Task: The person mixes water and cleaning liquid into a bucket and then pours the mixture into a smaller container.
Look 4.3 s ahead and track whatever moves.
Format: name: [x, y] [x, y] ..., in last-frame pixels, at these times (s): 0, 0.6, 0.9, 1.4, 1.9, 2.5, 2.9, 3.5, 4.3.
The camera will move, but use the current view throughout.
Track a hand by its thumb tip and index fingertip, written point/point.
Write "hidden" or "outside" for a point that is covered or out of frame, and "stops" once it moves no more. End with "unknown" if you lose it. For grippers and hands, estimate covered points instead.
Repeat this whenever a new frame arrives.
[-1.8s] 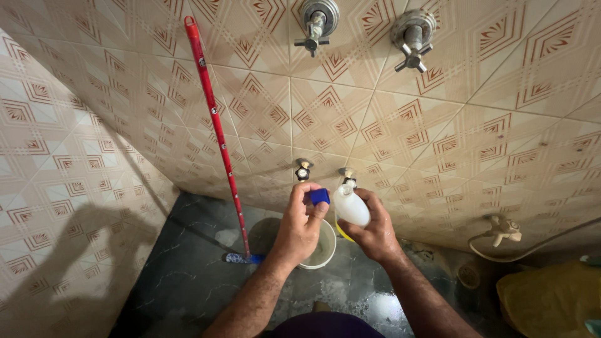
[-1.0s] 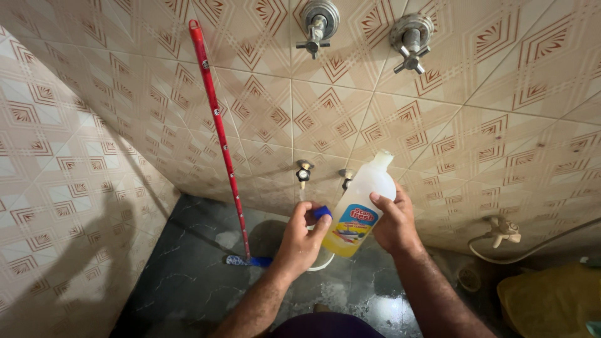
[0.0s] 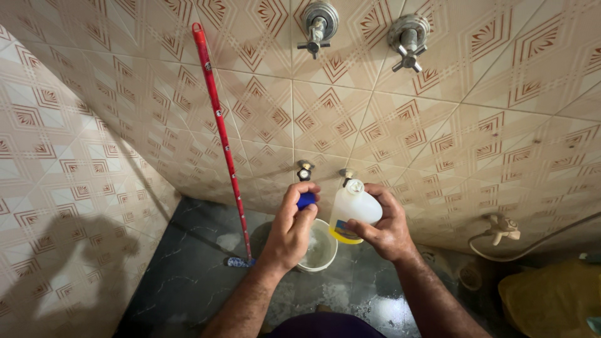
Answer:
clear bottle of yellow cleaner: [354, 212] [358, 213] [363, 226] [355, 240] [354, 243] [354, 244] [354, 243] stops
blue bottle cap: [306, 200] [303, 208] [295, 218] [289, 228] [282, 230] [279, 233] [278, 234] [275, 235] [273, 238]
left hand: [313, 208]/[317, 190] [315, 207]/[312, 198] [305, 216]/[303, 209] [298, 225]/[297, 220] [292, 227]/[291, 222] [288, 230]/[287, 225] [286, 231]/[286, 226] [284, 233]/[283, 227] [282, 235]/[282, 231]
right hand: [350, 224]/[357, 193] [352, 218]/[362, 192] [354, 232]/[361, 204] [347, 251]/[349, 224] [347, 254]/[349, 226] [345, 254]/[347, 225] [345, 252]/[345, 226] stops

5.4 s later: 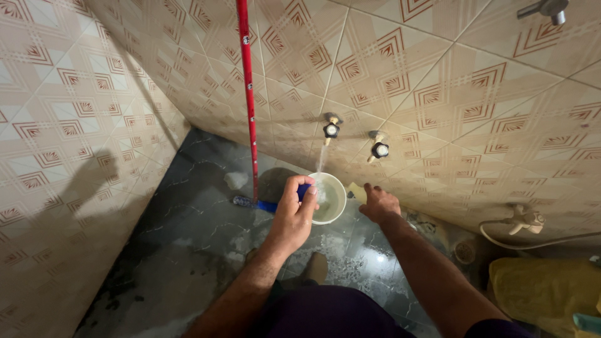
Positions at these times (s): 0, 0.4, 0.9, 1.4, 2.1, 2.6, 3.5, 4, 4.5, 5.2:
clear bottle of yellow cleaner: [372, 201] [372, 200] [371, 200] [371, 199] [371, 199] [368, 201] [364, 187] [361, 184] stops
blue bottle cap: [304, 191] [304, 190] [305, 190] [306, 190] [306, 190] [310, 190] [367, 157] [364, 151] [369, 148] [367, 146]
left hand: [315, 189]/[314, 183] [316, 189]/[314, 183] [318, 189]/[315, 182] [317, 189]/[315, 183] [318, 188]/[316, 182] [319, 187]/[319, 182] [388, 168]/[375, 146] [383, 161]/[362, 142] [375, 160]/[370, 124] [381, 155]/[366, 130]
right hand: [362, 209]/[367, 187] [363, 209]/[367, 187] [361, 208]/[366, 186] [361, 208]/[366, 187] [360, 207]/[365, 185] [358, 201]/[366, 180] [349, 190]/[362, 160] [349, 186]/[362, 157] [353, 191]/[363, 156] [347, 188]/[360, 153]

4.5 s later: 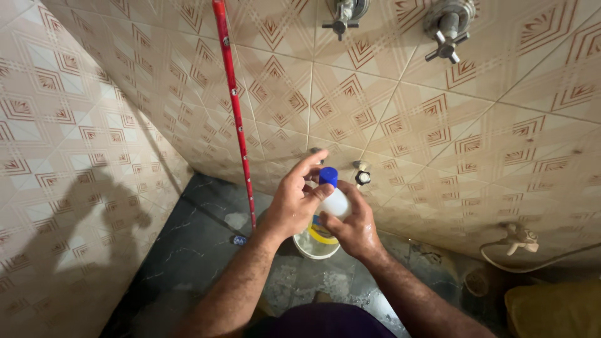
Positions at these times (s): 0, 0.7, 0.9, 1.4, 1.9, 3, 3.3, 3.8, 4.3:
clear bottle of yellow cleaner: [330, 211] [328, 209] [326, 211] [325, 217] [328, 211] [374, 246] [386, 262] [423, 307] outside
blue bottle cap: [328, 177] [323, 174] [316, 176] [324, 181] [326, 173] [383, 209] [406, 231] [455, 278] [503, 316]
left hand: [333, 186]/[327, 157] [336, 181]/[321, 161] [335, 179]/[311, 169] [324, 186]/[326, 167] [325, 177]/[318, 162] [366, 188]/[376, 182] [412, 248]/[404, 223] [470, 300]/[458, 267] [526, 316]/[516, 301]
right hand: [325, 217]/[331, 185] [317, 213]/[326, 182] [313, 215]/[322, 185] [318, 221]/[323, 185] [321, 214]/[326, 183] [373, 252]/[381, 211] [379, 267]/[394, 231] [419, 312]/[438, 276] outside/[493, 314]

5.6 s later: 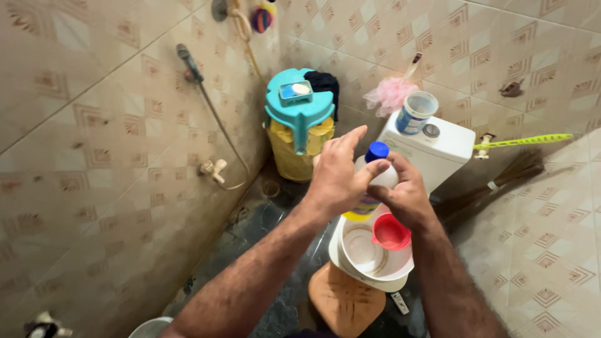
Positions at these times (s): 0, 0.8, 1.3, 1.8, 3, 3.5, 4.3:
clear bottle of yellow cleaner: [369, 186] [467, 133] [458, 129] [461, 130] hidden hidden hidden
blue bottle cap: [377, 152] [477, 108] [475, 112] [480, 108] hidden hidden hidden
left hand: [385, 164]/[364, 129] [481, 116]/[491, 90] [460, 115]/[467, 91] [396, 130]/[392, 110] outside outside outside
right hand: [367, 190]/[371, 158] [485, 110]/[484, 96] [460, 115]/[481, 111] [459, 117]/[485, 114] [163, 337]/[156, 316] outside outside

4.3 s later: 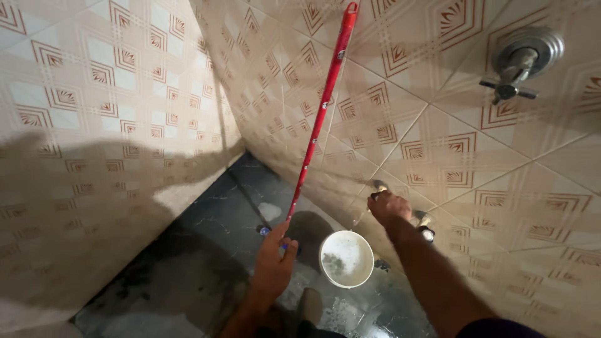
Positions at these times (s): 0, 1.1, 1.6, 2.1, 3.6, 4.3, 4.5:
black and white tap knob: [379, 198] [382, 199] [395, 213] [395, 213] hidden hidden hidden
left hand: [294, 243]/[287, 224] [311, 241]/[302, 221] [354, 227]/[352, 200] [394, 257]/[403, 229] outside outside outside
right hand: [370, 199]/[381, 200] [356, 205]/[390, 188] [393, 211]/[428, 190] [433, 275]/[474, 256] outside outside outside

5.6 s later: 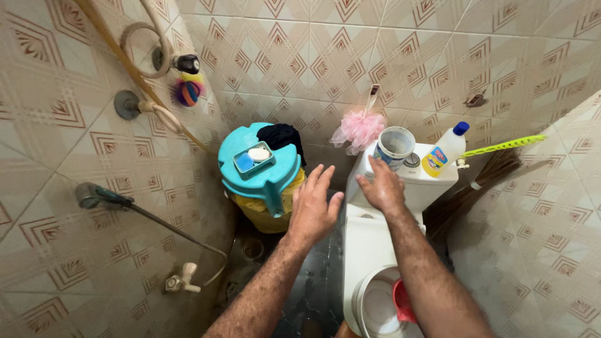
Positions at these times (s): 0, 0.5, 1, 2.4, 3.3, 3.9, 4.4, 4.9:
small white and blue paint tub: [393, 148] [391, 150] [381, 154] [234, 269] outside outside outside outside
left hand: [340, 197]/[330, 167] [342, 195]/[335, 166] [341, 200]/[335, 171] [238, 319]/[176, 279] outside outside outside outside
right hand: [357, 178]/[371, 155] [373, 167]/[392, 150] [380, 167]/[387, 162] [259, 308]/[252, 267] outside outside outside outside

